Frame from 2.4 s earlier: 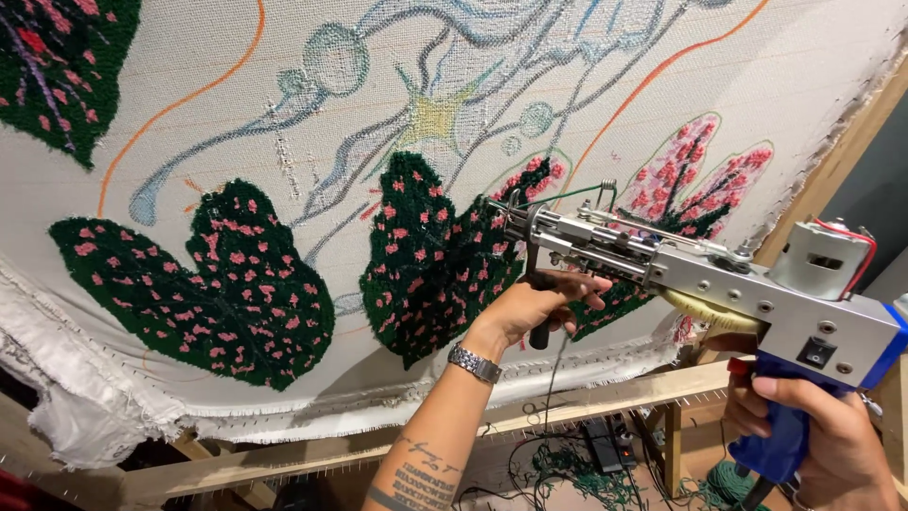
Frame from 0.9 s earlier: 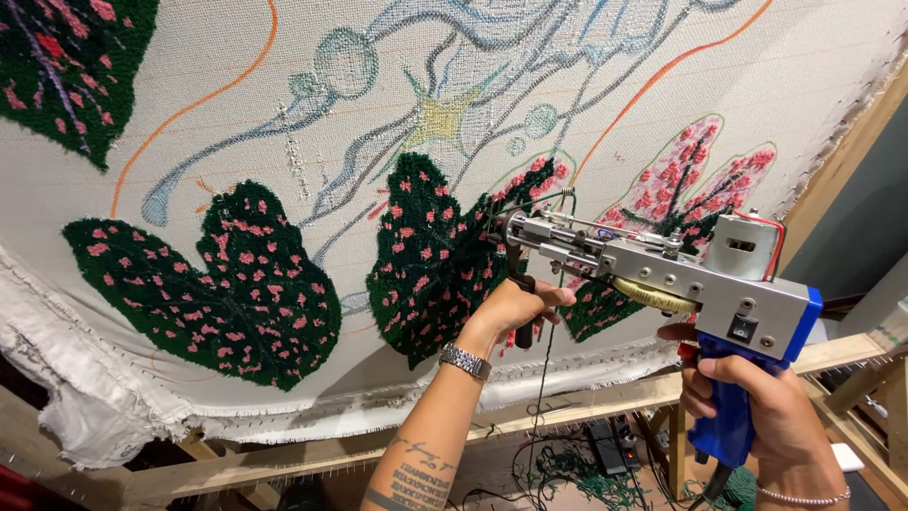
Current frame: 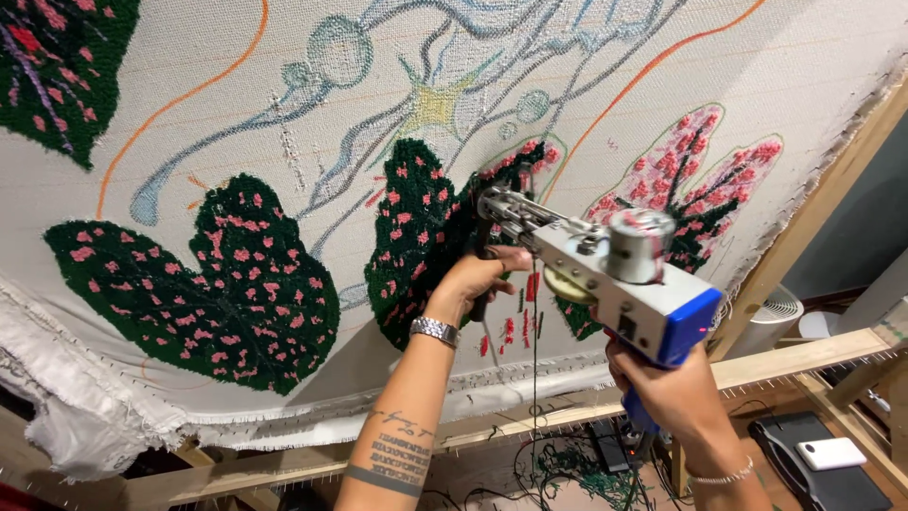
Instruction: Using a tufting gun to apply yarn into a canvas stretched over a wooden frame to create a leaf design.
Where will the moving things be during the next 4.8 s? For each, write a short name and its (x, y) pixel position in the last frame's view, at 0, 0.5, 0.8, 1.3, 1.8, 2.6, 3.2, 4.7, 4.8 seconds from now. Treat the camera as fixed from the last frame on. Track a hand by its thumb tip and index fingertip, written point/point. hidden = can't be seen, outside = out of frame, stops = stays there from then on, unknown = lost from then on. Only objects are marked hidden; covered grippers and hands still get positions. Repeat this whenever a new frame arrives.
silver and blue tufting gun: (603, 280) (639, 277) (641, 275) (647, 262) (689, 274) (745, 289) (757, 297) (720, 300) (718, 298)
left hand: (528, 260)/(528, 259) (530, 260)/(530, 262) (526, 257)/(531, 258) (529, 243)/(534, 243) (560, 263)/(568, 257) (591, 278)/(603, 275) (490, 223)/(476, 217) (531, 269)/(521, 251) (563, 286)/(557, 257)
right hand: (618, 352)/(622, 330) (648, 357)/(626, 340) (654, 354)/(634, 338) (660, 343)/(639, 325) (717, 368)/(687, 333) (779, 388)/(749, 359) (790, 399)/(761, 365) (767, 401)/(728, 371) (762, 398)/(719, 373)

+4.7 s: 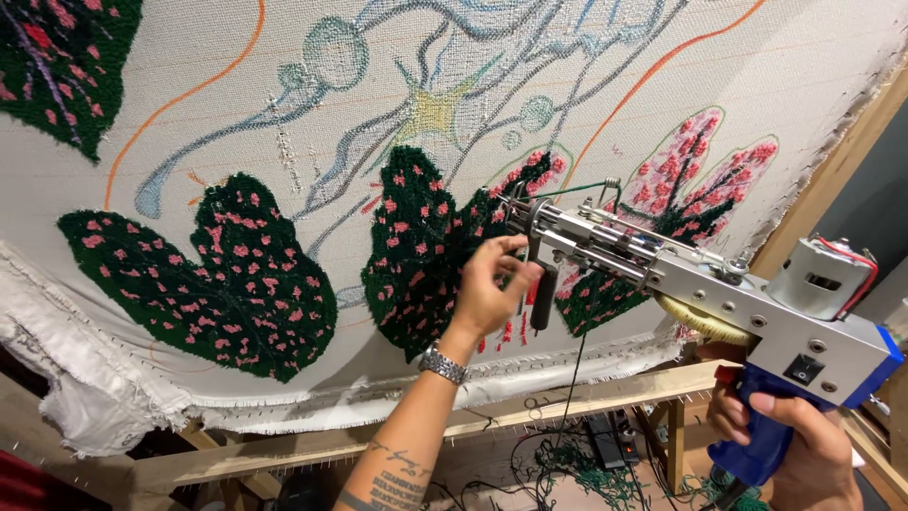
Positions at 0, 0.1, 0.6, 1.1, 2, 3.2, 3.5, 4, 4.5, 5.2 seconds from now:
silver and blue tufting gun: (721, 298) (718, 296) (713, 298) (724, 303) (730, 301) (740, 282) (739, 282) (742, 276) (711, 267) (690, 272)
left hand: (530, 264)/(520, 247) (562, 283)/(556, 253) (576, 291)/(589, 290) (584, 290)/(593, 295) (591, 297)/(601, 297) (595, 296)/(605, 303) (577, 311)/(592, 314) (582, 297)/(599, 295) (574, 295)/(582, 299) (578, 297)/(579, 300)
right hand: (765, 400)/(727, 369) (760, 397)/(718, 371) (739, 388)/(715, 371) (749, 393)/(716, 377) (771, 392)/(729, 379) (801, 377)/(765, 352) (799, 377)/(767, 346) (797, 373)/(771, 335) (768, 364)/(731, 332) (746, 366)/(710, 336)

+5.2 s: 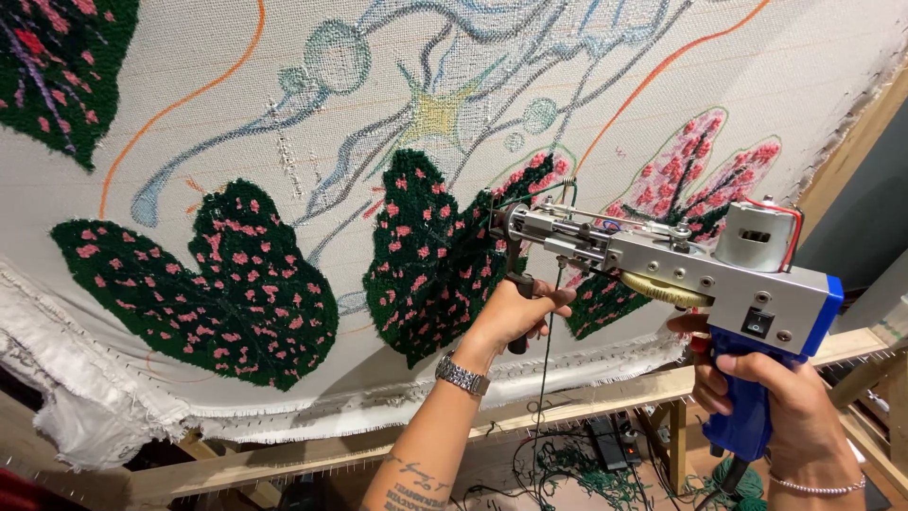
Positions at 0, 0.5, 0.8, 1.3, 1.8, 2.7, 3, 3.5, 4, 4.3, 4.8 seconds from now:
silver and blue tufting gun: (674, 270) (635, 268) (612, 279) (628, 278) (646, 264) (737, 283) (735, 280) (714, 285) (700, 284) (708, 284) (724, 292)
left hand: (567, 297)/(568, 300) (540, 276)/(544, 273) (525, 264)/(522, 269) (522, 254)/(521, 262) (526, 243)/(528, 248) (544, 251)/(562, 257) (467, 212)/(490, 218) (523, 277)/(530, 260) (581, 288)/(580, 276) (581, 287)/(586, 279) (583, 299)/(591, 280)
right hand: (728, 360)/(694, 332) (660, 356)/(638, 325) (627, 365)/(611, 337) (647, 365)/(623, 343) (666, 355)/(641, 327) (788, 388)/(746, 365) (781, 383)/(743, 359) (769, 386)/(727, 360) (743, 369)/(708, 347) (744, 370)/(719, 359) (765, 384)/(731, 370)

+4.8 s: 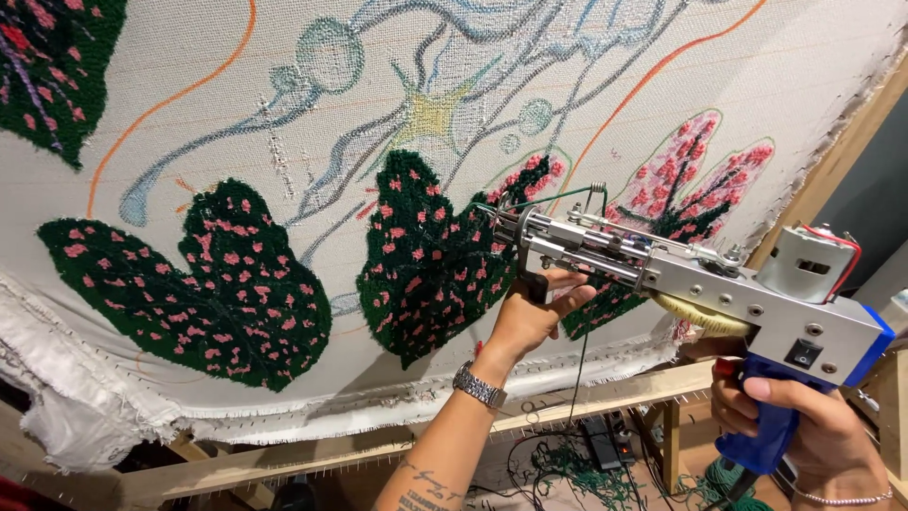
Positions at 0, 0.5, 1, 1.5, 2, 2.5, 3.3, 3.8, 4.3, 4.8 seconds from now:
silver and blue tufting gun: (717, 292) (727, 283) (701, 264) (687, 259) (655, 254) (626, 258) (677, 261) (732, 272) (756, 268) (721, 278)
left hand: (577, 299)/(585, 279) (584, 296)/(577, 265) (569, 288)/(576, 290) (566, 288)/(568, 289) (560, 264)/(556, 266) (535, 252)/(528, 249) (553, 263)/(548, 234) (589, 267)/(604, 266) (512, 213)/(495, 199) (462, 191)/(458, 189)
right hand: (757, 384)/(723, 370) (779, 380)/(729, 362) (756, 363)/(704, 339) (740, 355)/(702, 336) (681, 353)/(648, 322) (643, 347)/(617, 324) (706, 364)/(670, 331) (782, 380)/(742, 354) (799, 387)/(764, 379) (773, 390)/(729, 362)

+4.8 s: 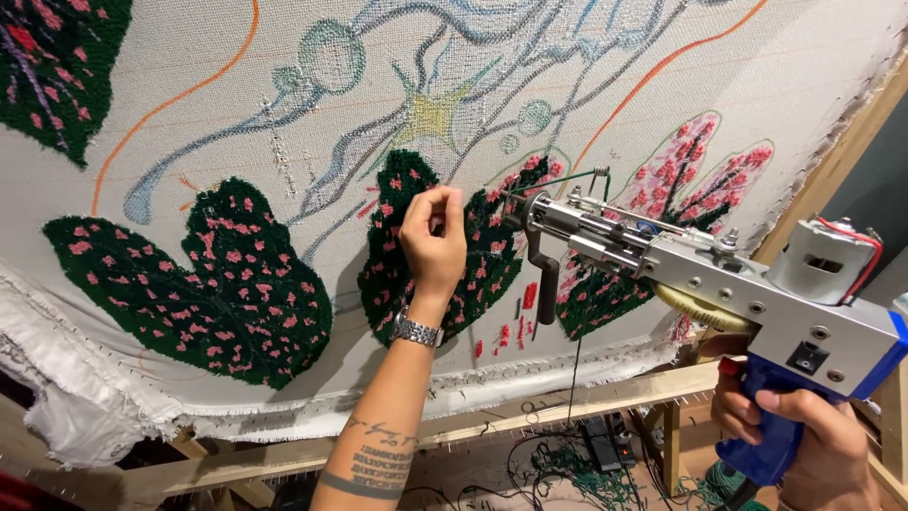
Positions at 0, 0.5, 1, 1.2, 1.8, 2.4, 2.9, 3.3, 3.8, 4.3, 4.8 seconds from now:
silver and blue tufting gun: (721, 284) (705, 292) (706, 287) (698, 275) (692, 273) (676, 267) (646, 258) (610, 269) (633, 267) (661, 268) (703, 285)
left hand: (461, 195)/(457, 193) (476, 203)/(474, 198) (469, 228)/(472, 238) (541, 271)/(528, 251) (576, 278)/(582, 285) (580, 277)/(575, 282) (560, 258)/(552, 260) (538, 252)/(531, 250) (538, 258)/(528, 249) (551, 259)/(545, 243) (581, 271)/(582, 264)
right hand: (773, 398)/(729, 369) (765, 402)/(720, 366) (765, 394)/(722, 352) (755, 380)/(715, 334) (754, 375)/(712, 341) (731, 365)/(705, 341) (675, 353)/(646, 327) (631, 352)/(626, 336) (662, 353)/(640, 321) (687, 358)/(656, 328) (740, 377)/(710, 344)

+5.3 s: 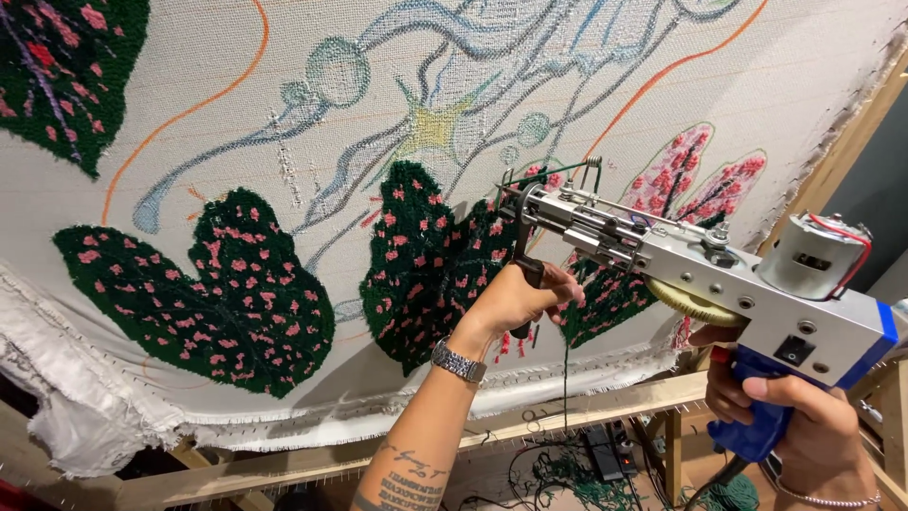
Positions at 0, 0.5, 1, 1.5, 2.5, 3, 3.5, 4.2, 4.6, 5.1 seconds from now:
silver and blue tufting gun: (709, 281) (686, 277) (675, 270) (641, 261) (707, 276) (727, 275) (734, 275) (733, 280) (735, 281) (699, 271)
left hand: (575, 289)/(576, 289) (567, 302)/(571, 303) (563, 295)/(567, 294) (548, 262)/(550, 263) (581, 281)/(595, 267) (589, 287)/(597, 256) (596, 298)/(606, 294) (587, 299)/(605, 292) (587, 293)/(605, 294) (560, 302)/(561, 308)
right hand: (761, 384)/(717, 347) (742, 376)/(699, 347) (731, 367)/(684, 335) (668, 347)/(636, 321) (770, 380)/(728, 335) (793, 386)/(750, 338) (786, 362)/(748, 356) (788, 376)/(740, 354) (792, 377)/(744, 354) (762, 366)/(708, 350)

